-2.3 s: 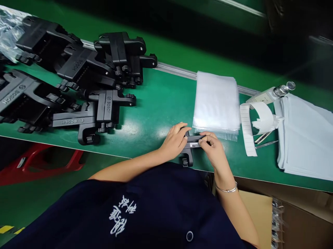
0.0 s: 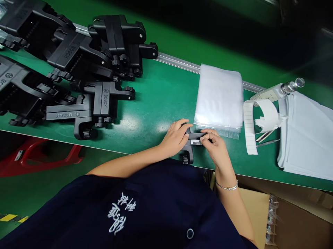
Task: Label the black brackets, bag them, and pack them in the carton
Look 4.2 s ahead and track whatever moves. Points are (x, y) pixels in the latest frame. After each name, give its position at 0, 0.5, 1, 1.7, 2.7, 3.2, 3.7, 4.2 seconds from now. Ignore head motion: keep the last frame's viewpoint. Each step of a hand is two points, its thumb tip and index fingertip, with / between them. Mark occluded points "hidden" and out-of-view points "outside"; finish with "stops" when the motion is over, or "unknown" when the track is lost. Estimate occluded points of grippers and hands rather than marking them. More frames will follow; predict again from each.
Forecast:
black plastic bracket: (193, 140) (192, 141) (192, 141) (193, 142) (251, 153) (261, 157) (281, 172) (272, 174)
clear plastic bag: (220, 99) (220, 99) (220, 99) (220, 99) (218, 107) (206, 121) (209, 137) (211, 140)
small barcode label: (196, 142) (196, 142) (196, 143) (193, 144) (251, 158) (263, 163) hidden hidden
left hand: (187, 134)/(192, 127) (186, 134)/(192, 126) (187, 151)/(195, 148) (177, 147)/(183, 139) (207, 113)/(202, 112) (205, 152)/(214, 144) (212, 161)/(222, 157) (208, 154)/(202, 153)
right hand: (201, 138)/(203, 144) (201, 138)/(202, 144) (203, 141)/(201, 139) (202, 148)/(202, 133) (254, 167)/(263, 161) (264, 172)/(272, 166) (293, 187)/(273, 176) (279, 190)/(260, 177)

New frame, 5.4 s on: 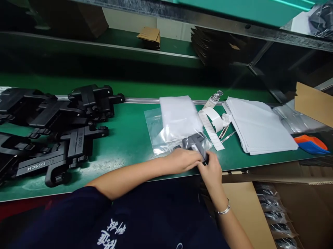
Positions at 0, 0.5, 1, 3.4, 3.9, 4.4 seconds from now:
black plastic bracket: (196, 146) (172, 161) (185, 153) hidden hidden hidden
clear plastic bag: (183, 147) (192, 164) (190, 147) hidden hidden hidden
left hand: (199, 162)/(198, 163) (175, 161)/(186, 152) (180, 158)/(182, 136) (128, 146)/(135, 138) outside (23, 133)/(57, 126)
right hand: (198, 156)/(202, 152) (177, 164)/(172, 153) (190, 142)/(191, 137) unknown

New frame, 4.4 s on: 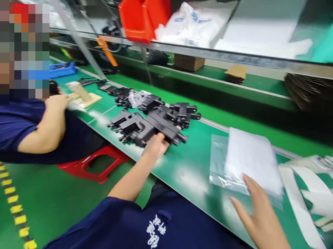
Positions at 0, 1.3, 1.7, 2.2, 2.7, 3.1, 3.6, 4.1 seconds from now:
black plastic bracket: (163, 127) (249, 194) (247, 202) (237, 193) (239, 201) (241, 194) (234, 185) (226, 178)
left hand: (167, 128)/(174, 128) (236, 182)/(229, 172) (233, 207)/(234, 185) (228, 179)/(223, 170) (216, 205)/(222, 197) (227, 192)/(220, 169) (224, 167)/(219, 163) (220, 161)/(217, 159)
right hand: (224, 195)/(235, 173) (258, 217)/(264, 203) (251, 215)/(256, 204) (258, 225)/(255, 210) (256, 203)/(258, 223) (270, 207)/(252, 209) (250, 197)/(246, 194) (246, 193)/(242, 195)

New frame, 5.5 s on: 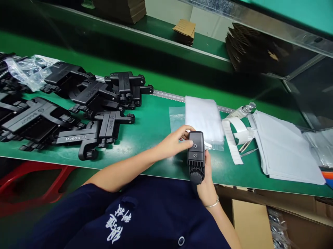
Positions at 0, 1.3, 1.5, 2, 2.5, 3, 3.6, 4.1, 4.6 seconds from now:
black plastic bracket: (196, 156) (169, 150) (167, 147) (172, 141) (177, 140) stops
white strip of labels: (234, 136) (234, 136) (234, 136) (235, 139) (228, 151) (232, 155) (233, 154) (260, 123) (228, 139)
small barcode label: hidden hidden hidden hidden hidden (245, 150) (247, 152) (294, 153) hidden
left hand: (194, 143)/(196, 131) (174, 130)/(182, 135) (169, 129)/(172, 130) (174, 126)/(172, 119) (243, 142)/(236, 135) (247, 155)/(245, 150) (243, 157)/(243, 155) (250, 149)/(259, 153) (207, 156)/(213, 151)
right hand: (200, 161)/(198, 147) (170, 162)/(177, 149) (195, 149)/(196, 136) (239, 122)/(241, 121) (235, 157)/(234, 152) (250, 153)/(248, 151) (258, 160)/(255, 161) (277, 162)/(283, 154) (232, 159)/(238, 150)

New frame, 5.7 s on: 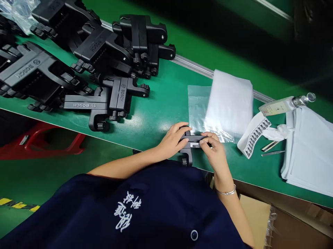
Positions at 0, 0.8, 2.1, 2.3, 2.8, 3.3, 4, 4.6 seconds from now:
black plastic bracket: (191, 143) (190, 143) (195, 144) (197, 144) (200, 144) (231, 156) (283, 169) (302, 181)
clear plastic bag: (204, 113) (204, 113) (204, 113) (204, 113) (204, 113) (204, 113) (206, 114) (206, 127)
small barcode label: (195, 145) (195, 145) (193, 145) (194, 145) (196, 146) (217, 156) (259, 161) hidden
left hand: (187, 139)/(192, 131) (186, 139)/(191, 131) (182, 154)/(189, 152) (183, 156)/(190, 152) (191, 161)/(195, 151) (188, 122)/(188, 123) (203, 149)/(212, 136) (200, 150)/(206, 140)
right hand: (200, 141)/(200, 146) (200, 141)/(200, 145) (201, 152)/(201, 133) (200, 152)/(201, 133) (201, 152)/(200, 134) (222, 165)/(235, 156) (260, 175)/(270, 169) (286, 182)/(266, 173)

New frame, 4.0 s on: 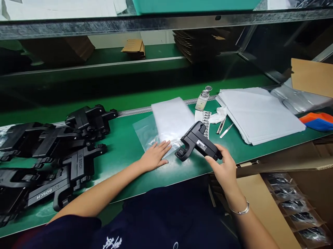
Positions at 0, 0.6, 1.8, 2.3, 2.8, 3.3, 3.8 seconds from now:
black plastic bracket: (198, 143) (200, 144) (183, 157) (150, 163) (161, 167) (222, 200) (296, 226)
clear plastic bag: (155, 136) (163, 145) (152, 149) (157, 161) (167, 162) (225, 197) (321, 240)
small barcode label: (201, 145) hidden (184, 155) (149, 168) (160, 172) (215, 195) (290, 226)
left hand: (169, 163)/(171, 148) (168, 165)/(170, 154) (172, 176)/(183, 169) (177, 198)/(197, 204) (166, 159)/(167, 142) (209, 190)/(215, 171) (239, 187)/(252, 166)
right hand: (207, 156)/(213, 146) (214, 150)/(208, 151) (190, 168)/(194, 160) (164, 168)/(159, 161) (194, 160)/(196, 140) (229, 181)/(225, 169) outside

